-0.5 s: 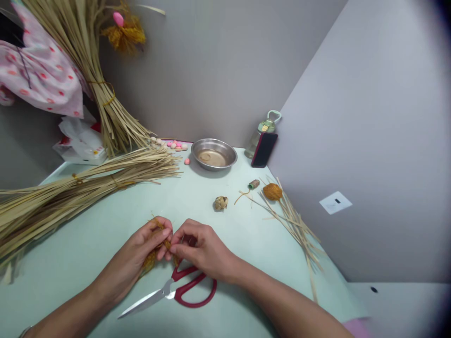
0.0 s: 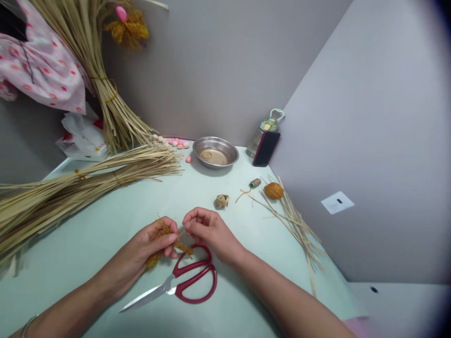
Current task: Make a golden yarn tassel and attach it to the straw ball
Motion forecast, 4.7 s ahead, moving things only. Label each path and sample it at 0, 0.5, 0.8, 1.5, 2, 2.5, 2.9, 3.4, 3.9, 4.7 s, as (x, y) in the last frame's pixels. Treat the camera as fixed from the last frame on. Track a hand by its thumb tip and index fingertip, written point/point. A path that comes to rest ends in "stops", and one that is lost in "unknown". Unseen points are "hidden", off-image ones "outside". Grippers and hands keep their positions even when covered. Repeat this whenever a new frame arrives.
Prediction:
left hand: (178, 232)/(177, 234) (177, 231)/(176, 233) (175, 229)/(175, 235) (179, 233)/(178, 237) (178, 233)/(177, 240) (179, 232)/(178, 239) (174, 223)/(173, 232) (172, 224)/(172, 232) (174, 228)/(174, 233) (182, 236)/(182, 239)
right hand: (185, 225)/(185, 225) (174, 233)/(184, 252) (180, 225)/(184, 237) (176, 232)/(178, 234) (178, 241)/(178, 231) (179, 241)/(181, 227) (178, 240)/(179, 227) (175, 240)/(177, 241) (182, 231)/(172, 220) (181, 225)/(176, 211)

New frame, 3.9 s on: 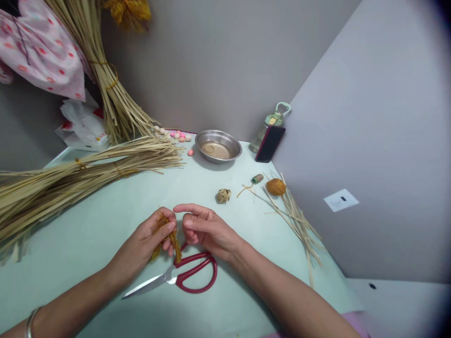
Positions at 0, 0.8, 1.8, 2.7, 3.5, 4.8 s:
left hand: (176, 220)/(175, 225) (184, 229)/(184, 231) (181, 224)/(180, 226) (174, 215)/(179, 225) (177, 220)/(179, 221) (182, 227)/(179, 233)
right hand: (184, 223)/(175, 212) (183, 218)/(178, 203) (184, 217)/(185, 221) (188, 211)/(189, 215) (190, 211)/(188, 213) (189, 207)/(187, 218)

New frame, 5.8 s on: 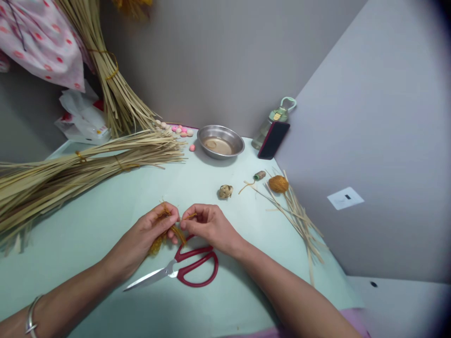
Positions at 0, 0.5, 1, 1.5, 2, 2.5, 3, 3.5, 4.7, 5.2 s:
right hand: (178, 224)/(183, 226) (181, 227)/(184, 228) (190, 204)/(190, 208) (191, 212)/(191, 213) (179, 218)/(181, 228) (181, 219)/(187, 217) (206, 190)/(208, 193) (181, 217)/(183, 222) (177, 227)/(184, 227) (182, 214)/(186, 217)

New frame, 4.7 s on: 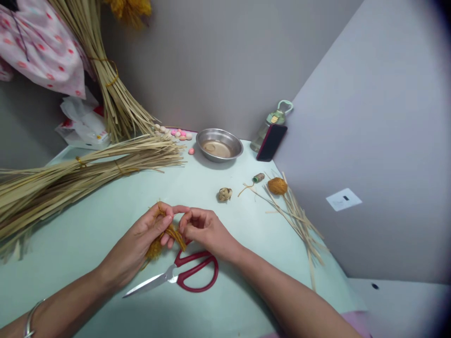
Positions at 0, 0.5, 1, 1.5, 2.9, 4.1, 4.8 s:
golden yarn tassel: (164, 233) (167, 229) (156, 229) (156, 215) (164, 223) (167, 241) (174, 232)
left hand: (175, 212)/(171, 221) (183, 222)/(182, 225) (174, 212)/(176, 214) (161, 198)/(160, 205) (179, 216)/(180, 225) (180, 218)/(175, 233) (178, 219)/(181, 226)
right hand: (177, 231)/(183, 231) (181, 218)/(185, 221) (168, 231)/(180, 220) (176, 220)/(181, 219) (181, 221)/(183, 222) (202, 201)/(200, 205) (183, 218)/(185, 229)

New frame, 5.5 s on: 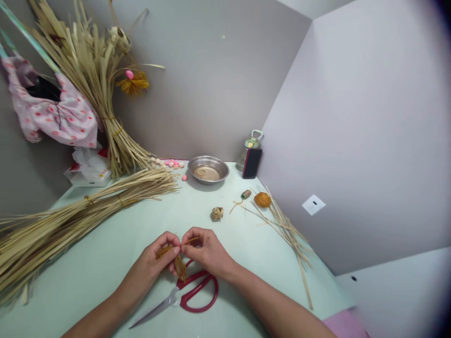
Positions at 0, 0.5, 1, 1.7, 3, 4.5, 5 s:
left hand: (181, 244)/(179, 250) (178, 237)/(178, 248) (176, 234)/(171, 249) (175, 236)/(175, 249) (181, 242)/(180, 251) (175, 232)/(170, 243) (181, 243)/(180, 248)
right hand: (179, 250)/(183, 247) (177, 250)/(181, 248) (176, 249)/(181, 249) (200, 219)/(196, 222) (182, 246)/(181, 246) (179, 252)/(181, 252) (181, 242)/(184, 244)

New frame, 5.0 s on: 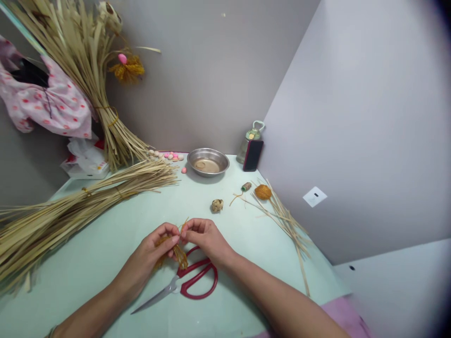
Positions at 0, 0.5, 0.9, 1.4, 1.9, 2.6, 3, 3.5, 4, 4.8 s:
golden yarn tassel: (173, 250) (173, 251) (173, 251) (170, 248) (169, 245) (169, 246) (168, 241) (169, 246) (161, 248) (175, 225)
left hand: (180, 234)/(179, 239) (179, 234)/(177, 242) (180, 235)/(178, 243) (175, 228)/(175, 237) (174, 225)/(173, 234) (174, 230)/(177, 236) (172, 227)/(175, 232) (184, 239)/(185, 239) (175, 228)/(173, 235) (155, 215)/(157, 218)
right hand: (179, 233)/(183, 235) (179, 239)/(181, 240) (179, 239)/(181, 239) (179, 238)/(181, 239) (179, 237)/(182, 239) (179, 231)/(176, 230) (178, 240)/(180, 244) (186, 222)/(176, 231) (172, 249)/(177, 242) (193, 219)/(193, 222)

